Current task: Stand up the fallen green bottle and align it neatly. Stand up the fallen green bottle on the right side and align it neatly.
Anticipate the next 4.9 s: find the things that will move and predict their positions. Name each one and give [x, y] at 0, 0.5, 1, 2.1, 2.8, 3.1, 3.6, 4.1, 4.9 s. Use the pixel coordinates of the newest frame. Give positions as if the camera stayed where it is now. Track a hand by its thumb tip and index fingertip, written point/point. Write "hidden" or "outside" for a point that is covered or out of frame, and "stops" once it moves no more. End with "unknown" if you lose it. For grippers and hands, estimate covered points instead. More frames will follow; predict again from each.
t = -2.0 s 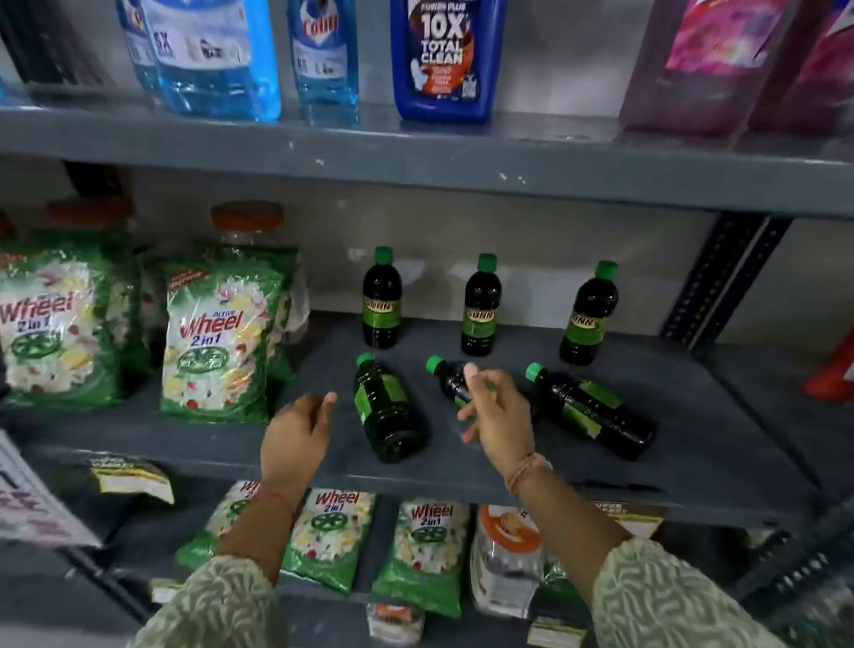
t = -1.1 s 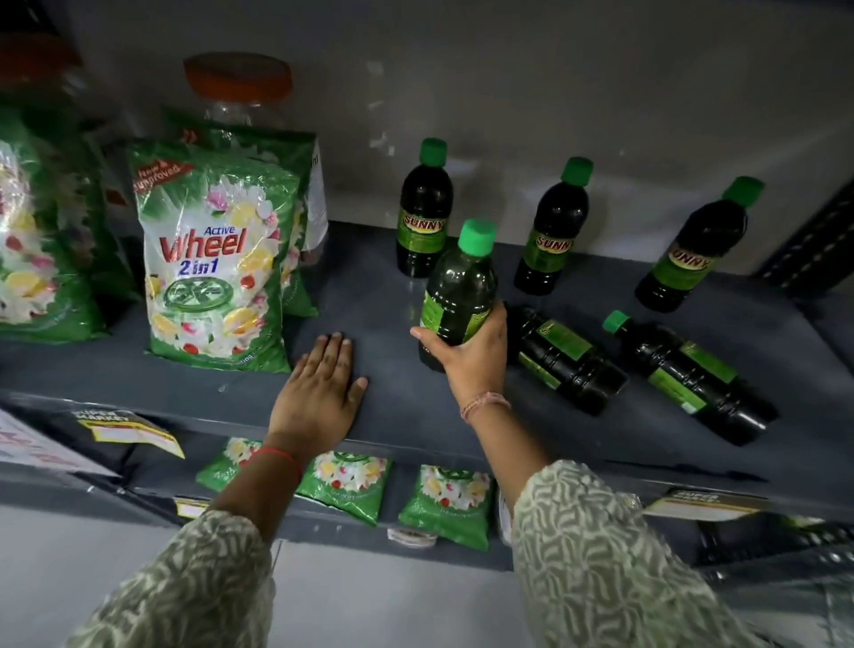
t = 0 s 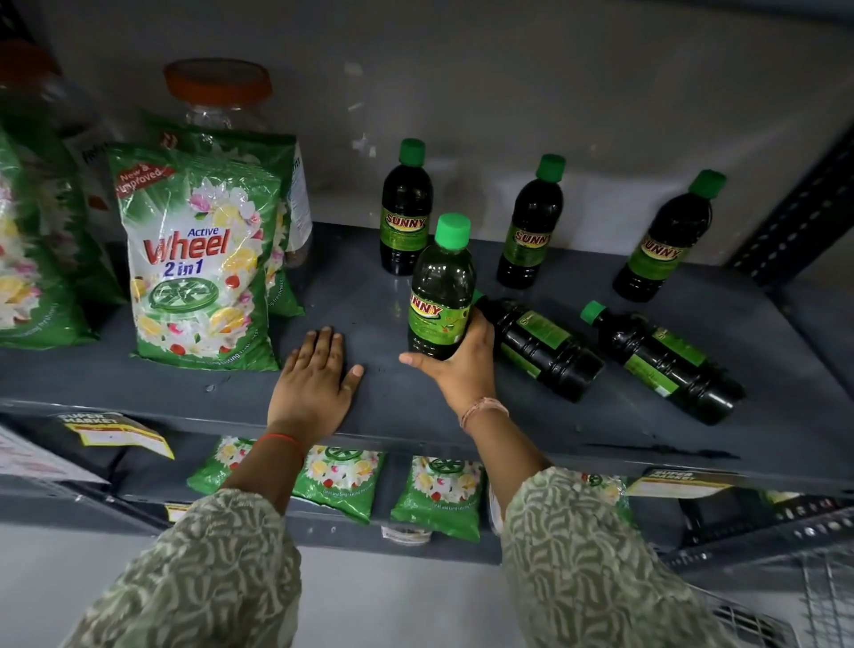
dark Sunny bottle with green cap: [440, 293] [446, 292] [447, 291] [444, 358] stops
dark Sunny bottle with green cap: [539, 346] [539, 346] [539, 346] [539, 346] [547, 289] [546, 293] [531, 297] stops
left hand: [358, 362]/[335, 328] [357, 363]/[336, 329] [360, 366]/[347, 328] [365, 365]/[354, 330] [375, 368]/[365, 331] stops
right hand: [399, 352]/[455, 310] [419, 359]/[466, 306] [430, 352]/[465, 313] [477, 395]/[536, 344] [491, 328]/[562, 315] [502, 344]/[552, 307] [521, 360]/[539, 319] [512, 361]/[534, 324] [493, 362]/[555, 312]

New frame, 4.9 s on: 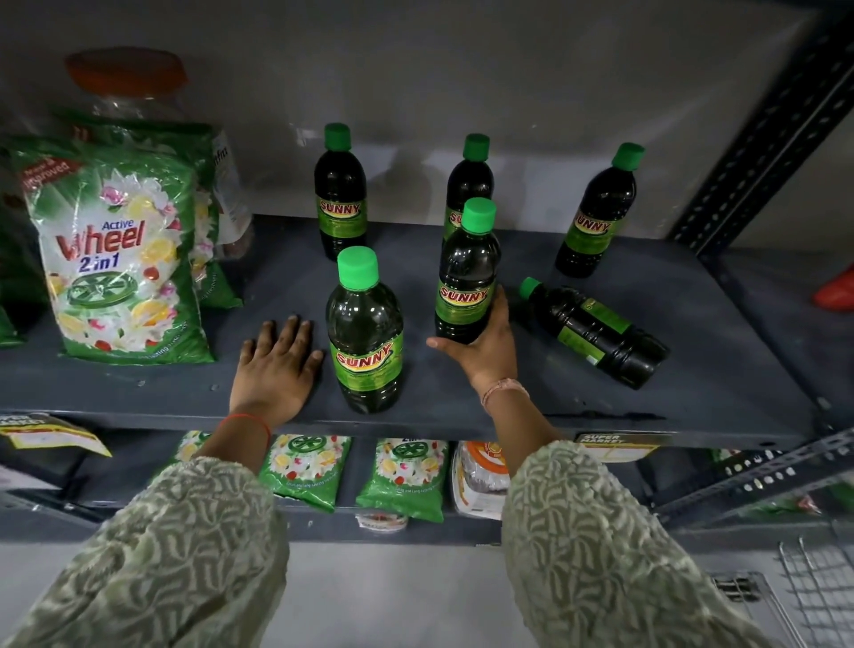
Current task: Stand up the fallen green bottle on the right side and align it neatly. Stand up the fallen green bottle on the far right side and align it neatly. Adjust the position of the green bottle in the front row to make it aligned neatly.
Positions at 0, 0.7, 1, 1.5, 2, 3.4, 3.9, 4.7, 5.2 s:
dark Sunny bottle with green cap: [467, 275] [471, 339] [466, 342] [466, 342] [466, 342] [466, 342] [466, 342] [458, 345] [473, 344]
dark Sunny bottle with green cap: [596, 333] [596, 333] [596, 333] [554, 295] [575, 274] [550, 277] [564, 340] [572, 353] [687, 362]
left hand: [317, 352]/[306, 317] [320, 361]/[312, 328] [322, 359]/[314, 326] [317, 355]/[309, 323] [318, 362]/[312, 325] [320, 358]/[314, 324] [321, 359]/[312, 324] [486, 417]/[428, 372] [497, 412]/[450, 381]
right hand: [429, 342]/[491, 290] [432, 409]/[478, 369] [526, 343]/[600, 300] [525, 316]/[569, 290] [529, 309]/[585, 287] [515, 335]/[555, 305] [516, 395]/[562, 375] [529, 416]/[577, 379] [629, 420]/[675, 391]

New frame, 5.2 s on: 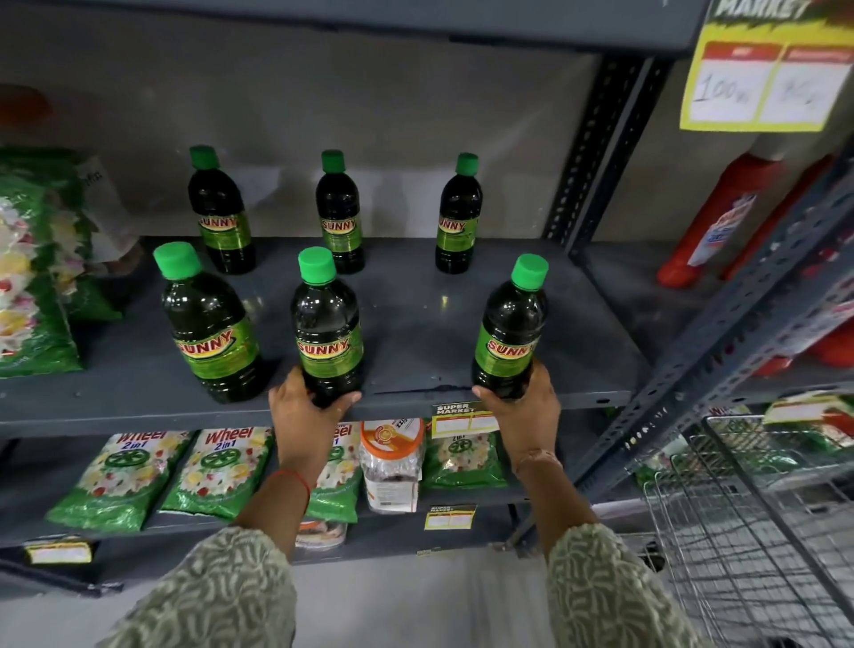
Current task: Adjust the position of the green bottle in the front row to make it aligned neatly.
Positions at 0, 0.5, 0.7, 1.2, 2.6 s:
dark Sunny bottle with green cap: [211, 329] [211, 329] [211, 329] [216, 328] [163, 333]
dark Sunny bottle with green cap: [327, 331] [342, 331] [342, 332] [354, 331] [349, 333]
left hand: [357, 393]/[315, 368] [370, 392]/[320, 367] [369, 395]/[317, 364] [267, 384]/[196, 350] [206, 393]/[155, 362]
right hand: [476, 389]/[517, 361] [475, 389]/[516, 362] [468, 397]/[534, 363] [323, 407]/[380, 346] [320, 394]/[363, 359]

